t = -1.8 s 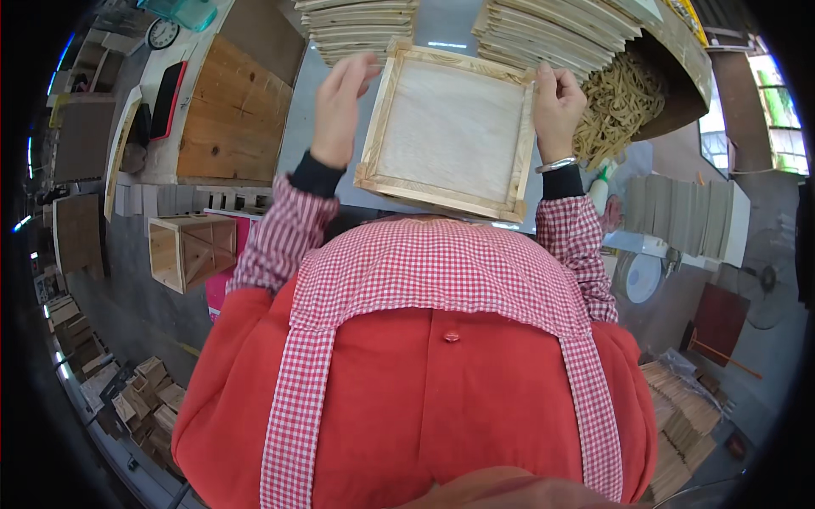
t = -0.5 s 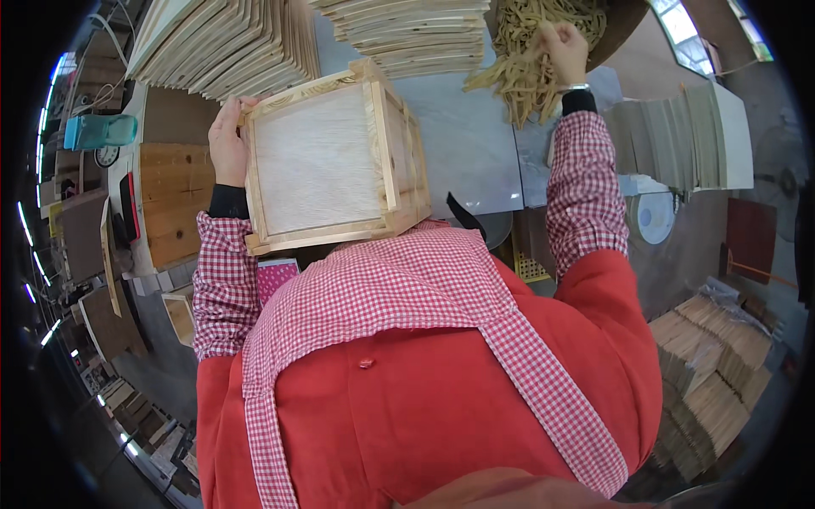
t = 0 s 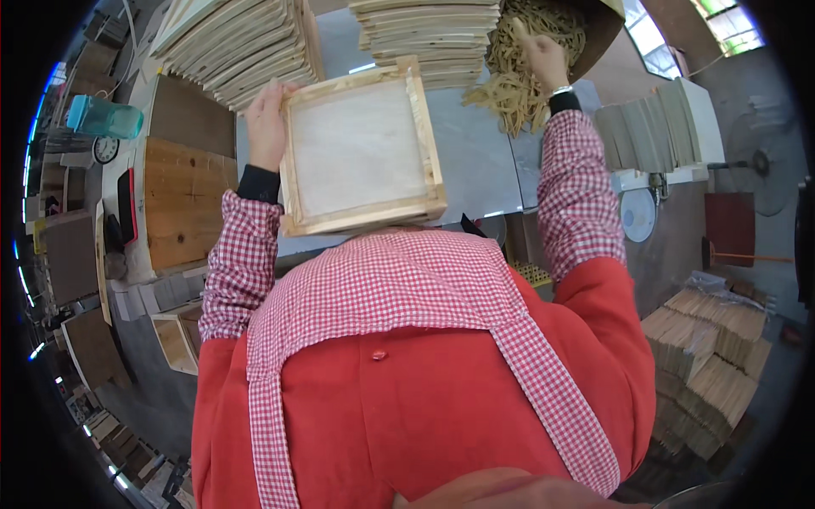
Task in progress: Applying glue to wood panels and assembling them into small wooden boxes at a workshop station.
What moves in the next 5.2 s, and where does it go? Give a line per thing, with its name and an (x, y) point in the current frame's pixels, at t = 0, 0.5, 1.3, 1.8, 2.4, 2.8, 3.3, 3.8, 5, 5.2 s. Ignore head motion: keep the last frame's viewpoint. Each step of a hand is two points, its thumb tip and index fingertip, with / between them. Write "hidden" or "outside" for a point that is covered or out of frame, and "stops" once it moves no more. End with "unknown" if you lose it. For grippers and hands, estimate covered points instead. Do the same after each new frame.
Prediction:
small wooden box: (362, 150) (350, 158) (350, 158) (350, 158) (350, 159) (349, 160) (367, 153) (360, 145) (360, 135) (359, 139)
tan rubber band: (520, 29) (358, 95) (343, 163) (369, 214) (427, 91) (440, 112) (459, 141) hidden hidden hidden
left hand: (274, 82)/(294, 85) (348, 104)/(333, 65) (274, 200)/(263, 191) (300, 235)/(281, 230) (405, 199)/(385, 155) (410, 194)/(390, 161) (424, 185)/(405, 152) (414, 176)/(408, 149) (283, 132)/(296, 125) (287, 146)/(297, 137)
right hand: (518, 37)/(523, 45) (355, 99)/(375, 89) (470, 167)/(501, 150) (457, 199)/(477, 192) (455, 171)/(454, 147) (404, 132)/(409, 117) (450, 225)/(450, 204) (431, 185)/(450, 165) (419, 93)/(413, 86) (416, 94)/(410, 93)

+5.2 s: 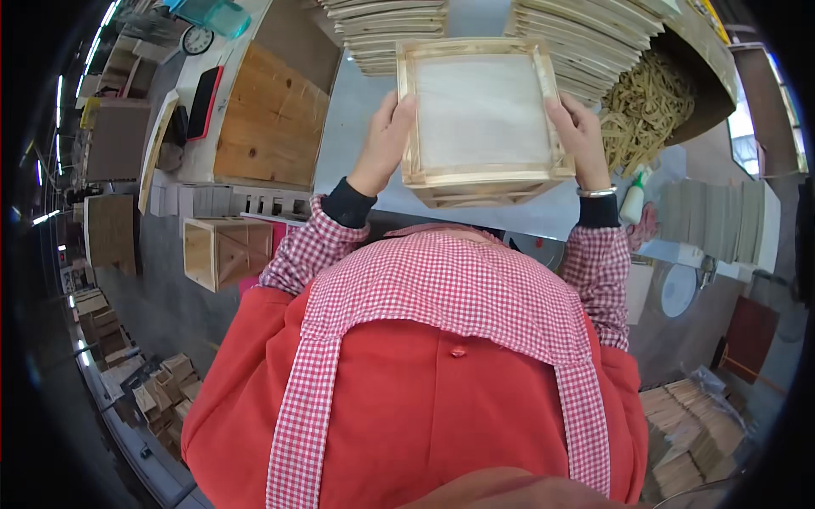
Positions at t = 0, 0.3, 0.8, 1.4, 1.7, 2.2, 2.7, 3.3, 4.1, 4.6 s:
small wooden box: (480, 121) (480, 117) (450, 140) (442, 137) (439, 141) (413, 136) (401, 140) (418, 133) (404, 121) (432, 124)
left hand: (410, 100)/(419, 96) (383, 42)/(399, 44) (370, 109)/(386, 113) (369, 99)/(380, 91) (366, 92)/(374, 85) unknown
right hand: (551, 102)/(543, 98) (577, 169)/(562, 175) (537, 129)/(541, 111) (512, 110)/(509, 92) (506, 106)/(499, 92) (503, 137)/(500, 139) (496, 126)/(496, 131) (503, 140)/(492, 147) (528, 179)/(521, 146) (533, 120)/(527, 104)

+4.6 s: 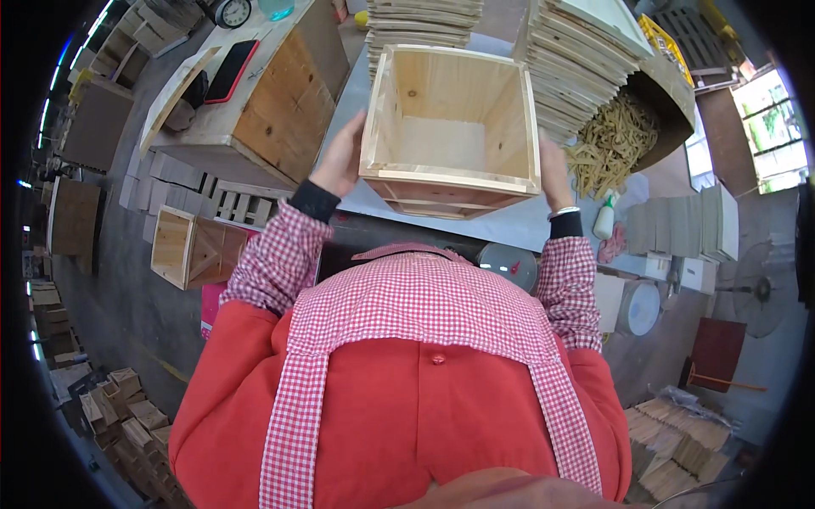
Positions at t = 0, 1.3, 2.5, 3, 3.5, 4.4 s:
small wooden box: (452, 130) (439, 146) (447, 159) (442, 135) (437, 126) (300, 296)
left hand: (356, 105)/(380, 110) (411, 76)/(409, 71) (373, 122)/(371, 104) (458, 205)/(462, 163) (348, 115)/(341, 114) (315, 347)/(294, 326)
right hand: (536, 137)/(528, 125) (429, 179)/(384, 165) (549, 146)/(543, 140) (488, 185)/(487, 189) (507, 125)/(508, 132) (278, 185)/(290, 184)

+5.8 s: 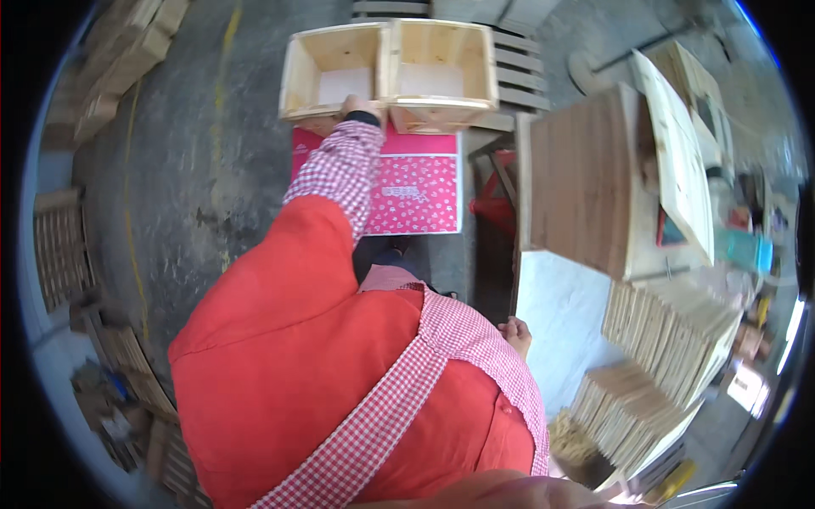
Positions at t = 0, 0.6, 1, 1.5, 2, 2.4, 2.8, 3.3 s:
small wooden box: (335, 76) (282, 68) stops
pair of wood panels: hidden (666, 411) (673, 398) (636, 416) (566, 437) (519, 342) (513, 329) (506, 333)
left hand: (368, 105)/(356, 105) (447, 245)/(446, 244) (666, 381)/(664, 369) (621, 428)/(643, 429) (541, 426)/(555, 430) (504, 340)/(508, 334) (493, 327)/(494, 318) (469, 319)/(470, 307)
right hand: (512, 318)/(508, 316) (558, 403)/(550, 400) (644, 440)/(634, 435) (596, 462)/(589, 459) (521, 469)/(532, 467) (536, 381)/(543, 383) (549, 352)/(556, 354) (541, 377)/(551, 382)

